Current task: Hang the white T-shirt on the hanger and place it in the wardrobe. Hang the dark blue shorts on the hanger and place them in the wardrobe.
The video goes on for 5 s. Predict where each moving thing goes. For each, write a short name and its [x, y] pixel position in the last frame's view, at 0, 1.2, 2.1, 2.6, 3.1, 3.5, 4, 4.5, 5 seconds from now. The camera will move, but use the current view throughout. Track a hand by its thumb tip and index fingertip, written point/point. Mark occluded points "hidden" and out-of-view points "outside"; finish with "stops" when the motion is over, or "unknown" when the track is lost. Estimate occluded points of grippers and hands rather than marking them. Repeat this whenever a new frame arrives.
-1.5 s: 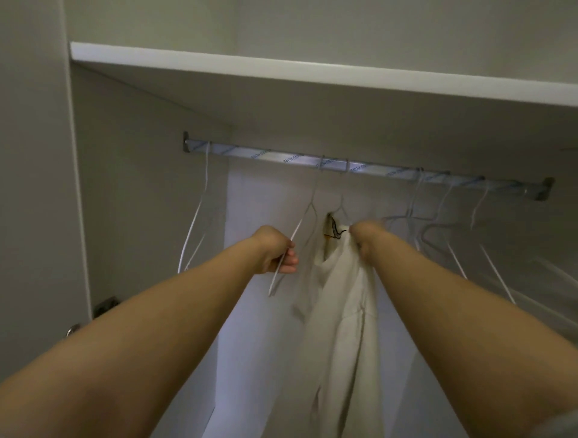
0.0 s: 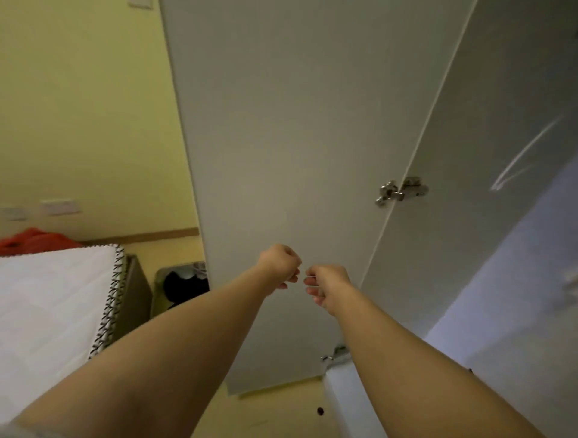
dark blue trousers with white stripes: hidden [165, 261] [212, 317] [213, 319] [172, 277] [134, 222] [94, 162] [104, 127] [93, 143]
left hand: [296, 257]/[302, 261] [150, 259]/[150, 262] [205, 314]/[204, 313] [201, 330]/[204, 329] [167, 276]/[174, 276] [137, 195]/[140, 195] [100, 100]/[100, 89] outside/[76, 14] [97, 104]/[108, 104]
right hand: [310, 276]/[307, 277] [178, 279]/[173, 277] [213, 322]/[232, 319] [224, 326]/[225, 328] [181, 279]/[183, 277] [131, 189]/[144, 201] [94, 69]/[93, 66] [75, 86]/[95, 89] [79, 38]/[97, 47]

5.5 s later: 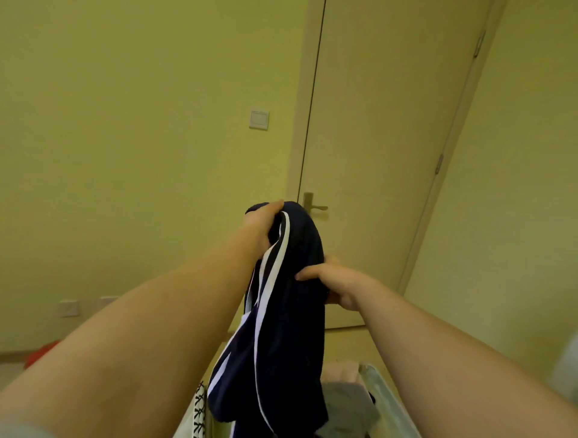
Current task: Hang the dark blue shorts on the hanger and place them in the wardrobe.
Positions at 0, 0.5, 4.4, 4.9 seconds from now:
dark blue trousers with white stripes: [284, 325] [307, 385] hidden hidden
left hand: [286, 202]/[285, 214] [306, 291]/[309, 307] unknown
right hand: [296, 277]/[299, 266] [313, 281]/[308, 292] unknown

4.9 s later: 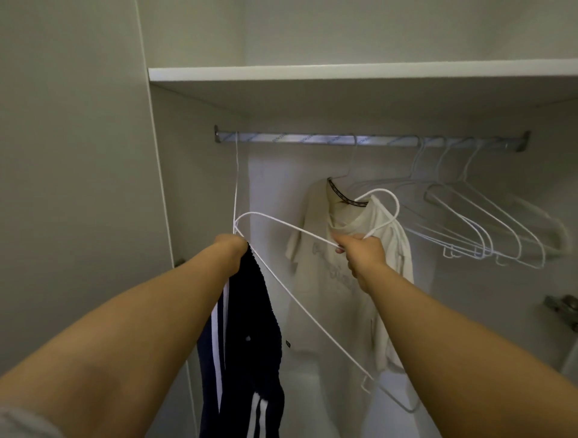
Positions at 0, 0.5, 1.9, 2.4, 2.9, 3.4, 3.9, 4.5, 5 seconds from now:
dark blue trousers with white stripes: hidden [236, 354] [309, 346] [290, 340] [292, 342] [283, 352] [298, 351] [353, 328] [345, 284]
white wire hanger: [330, 280] [344, 286] [384, 225] [341, 192] [316, 234] [296, 257] [314, 246] [341, 229] [357, 176]
right hand: [334, 239]/[339, 249] [361, 258]/[366, 263] [317, 266]/[325, 269] [327, 335]/[337, 336] [359, 279]/[365, 274] [367, 276]/[383, 276] [358, 276]/[364, 260] [374, 246]/[371, 250] [348, 189]/[342, 195]

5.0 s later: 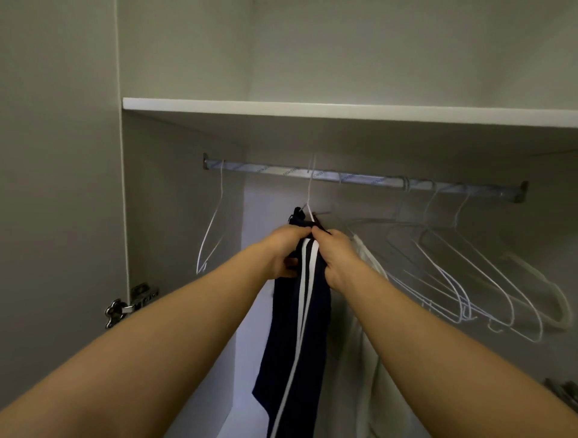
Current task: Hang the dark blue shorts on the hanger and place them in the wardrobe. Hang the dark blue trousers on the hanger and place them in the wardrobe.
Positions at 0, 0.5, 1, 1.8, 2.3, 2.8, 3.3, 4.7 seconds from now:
dark blue trousers with white stripes: [296, 334] [277, 279] [264, 289] [252, 375] [252, 375] hidden hidden hidden
white wire hanger: [310, 217] [282, 186] [266, 203] [274, 221] hidden hidden hidden hidden
left hand: [311, 232]/[317, 240] [282, 206]/[288, 206] [267, 223]/[272, 222] [225, 326]/[233, 327] outside outside unknown
right hand: [309, 229]/[306, 233] [283, 201]/[283, 207] [272, 221]/[270, 225] [228, 326]/[225, 333] outside unknown

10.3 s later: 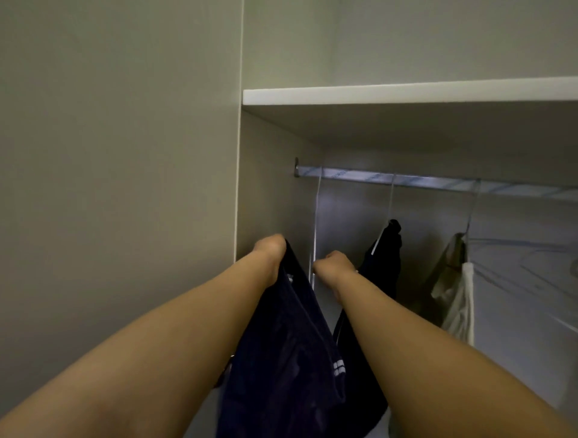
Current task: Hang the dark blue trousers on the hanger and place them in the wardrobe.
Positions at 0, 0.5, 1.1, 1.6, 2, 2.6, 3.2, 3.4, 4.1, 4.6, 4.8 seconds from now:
shiny navy pants with white stripes: [282, 361] [283, 345] [283, 342] [282, 358] [277, 392] [295, 431] outside outside outside stops
white wire hanger: [315, 244] [312, 234] [321, 241] [340, 253] [342, 243] [424, 324] [447, 407] outside outside outside outside
left hand: [281, 245]/[290, 250] [280, 239]/[278, 248] [293, 240]/[283, 250] [283, 249]/[271, 257] [290, 258]/[284, 258] [302, 285]/[298, 281] [305, 336]/[314, 340] [299, 320]/[278, 318] [284, 315]/[279, 320] outside outside
right hand: [313, 267]/[316, 265] [309, 250]/[306, 253] [319, 246]/[313, 244] [350, 247]/[351, 247] [357, 230]/[361, 232] [414, 298]/[434, 317] [497, 352]/[541, 397] [501, 383]/[558, 436] [486, 395]/outside outside outside

